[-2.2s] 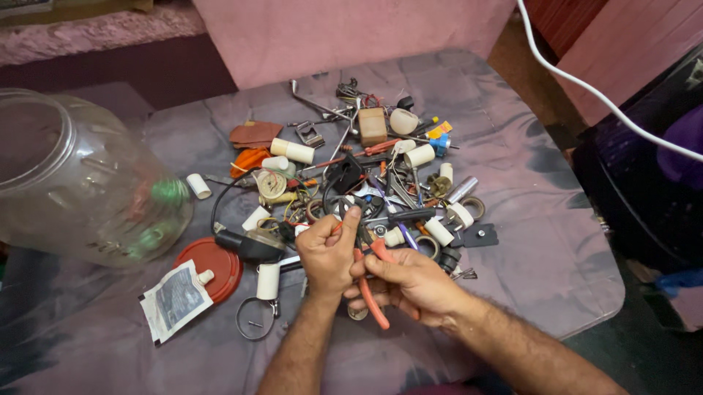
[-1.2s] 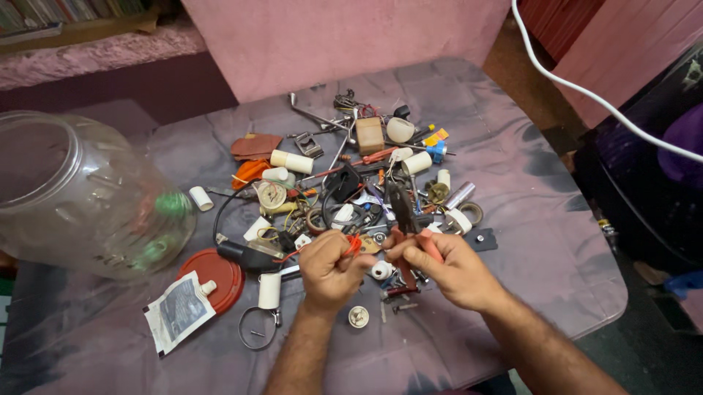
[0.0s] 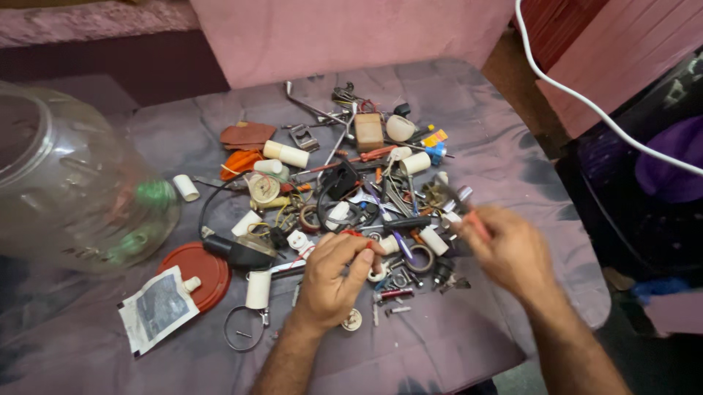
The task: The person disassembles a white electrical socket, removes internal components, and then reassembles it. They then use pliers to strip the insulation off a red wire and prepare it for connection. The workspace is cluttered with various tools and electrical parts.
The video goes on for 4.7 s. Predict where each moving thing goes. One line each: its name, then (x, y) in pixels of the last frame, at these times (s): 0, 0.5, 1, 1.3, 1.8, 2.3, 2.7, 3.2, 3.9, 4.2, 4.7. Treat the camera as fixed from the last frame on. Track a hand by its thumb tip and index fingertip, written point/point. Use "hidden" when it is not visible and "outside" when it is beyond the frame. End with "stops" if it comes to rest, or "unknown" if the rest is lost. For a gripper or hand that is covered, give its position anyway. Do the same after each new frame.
orange-handled pliers: (466, 214) (496, 209) (485, 218) (500, 227) stops
coiled red wire with white connector: (354, 235) (346, 251) (345, 257) (346, 265) (353, 271) (340, 269) (325, 270) (328, 271) (335, 278) (338, 297) (337, 275)
left hand: (370, 252)/(378, 252) (356, 245)/(359, 239) (353, 256)/(356, 252) (359, 271)/(360, 266) (366, 269)/(364, 261) (357, 264)/(356, 259) (344, 259)/(344, 253) (349, 259)/(349, 250) (355, 260)/(359, 243) (347, 253)/(351, 240) (317, 275)/(308, 201)
right hand: (463, 228)/(466, 224) (486, 218)/(504, 205) (465, 223)/(477, 209) (378, 275)/(381, 249) (386, 257)/(383, 275) (373, 261)/(379, 258) (375, 255)/(375, 245) (364, 259)/(368, 252) (346, 256)/(341, 247) (343, 264)/(337, 248) (332, 290)/(327, 278)

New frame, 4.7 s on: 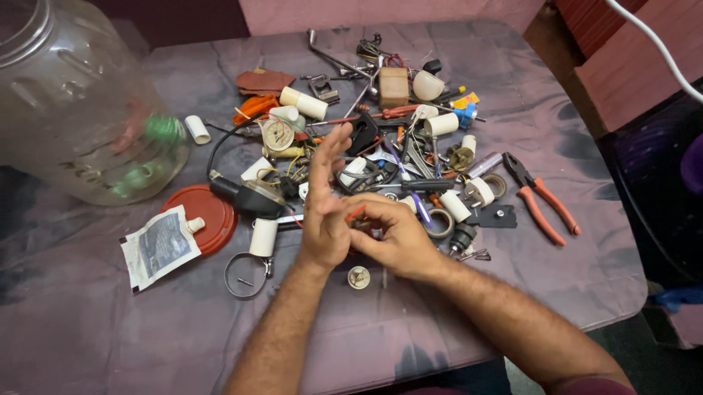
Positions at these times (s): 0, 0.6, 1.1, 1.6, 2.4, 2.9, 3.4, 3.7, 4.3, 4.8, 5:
coiled red wire with white connector: (356, 218) (353, 221) (357, 230) (373, 220) stops
left hand: (340, 197)/(336, 131) (342, 174)/(334, 179) (366, 183)/(373, 180) (381, 195)/(382, 188) (384, 197)/(385, 191) (379, 195)/(382, 192) (379, 196)/(382, 194) (379, 197)/(380, 193) stops
right hand: (350, 233)/(345, 220) (403, 184)/(400, 181) (413, 179)/(421, 157) (401, 195)/(405, 193) (399, 189)/(395, 209) (396, 194)/(402, 185) (394, 193)/(397, 184) (399, 194)/(396, 207) (393, 192)/(397, 184) (394, 196)/(399, 186) (395, 195)/(397, 180)

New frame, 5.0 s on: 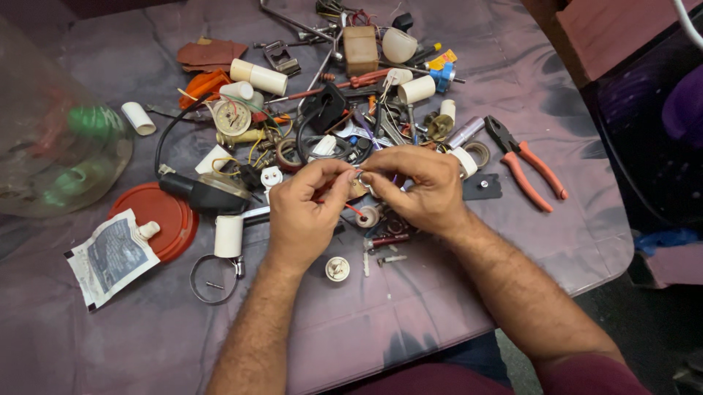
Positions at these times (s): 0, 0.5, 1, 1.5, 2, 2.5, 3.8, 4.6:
coiled red wire with white connector: (349, 210) (318, 224) (313, 220) (322, 194) (384, 137) (384, 164) (371, 182) (374, 181)
left hand: (347, 174)/(350, 168) (316, 159)/(318, 160) (280, 149)/(285, 150) (229, 145)/(271, 127) (344, 190)/(337, 162) (332, 184)/(339, 167) (287, 154)/(281, 133) (365, 241)/(360, 210)
right hand: (369, 175)/(369, 158) (416, 187)/(418, 174) (370, 221)/(373, 198) (353, 205)/(345, 185) (416, 130)/(401, 121) (410, 147)/(389, 133) (418, 138)/(382, 126) (423, 132)/(409, 125)

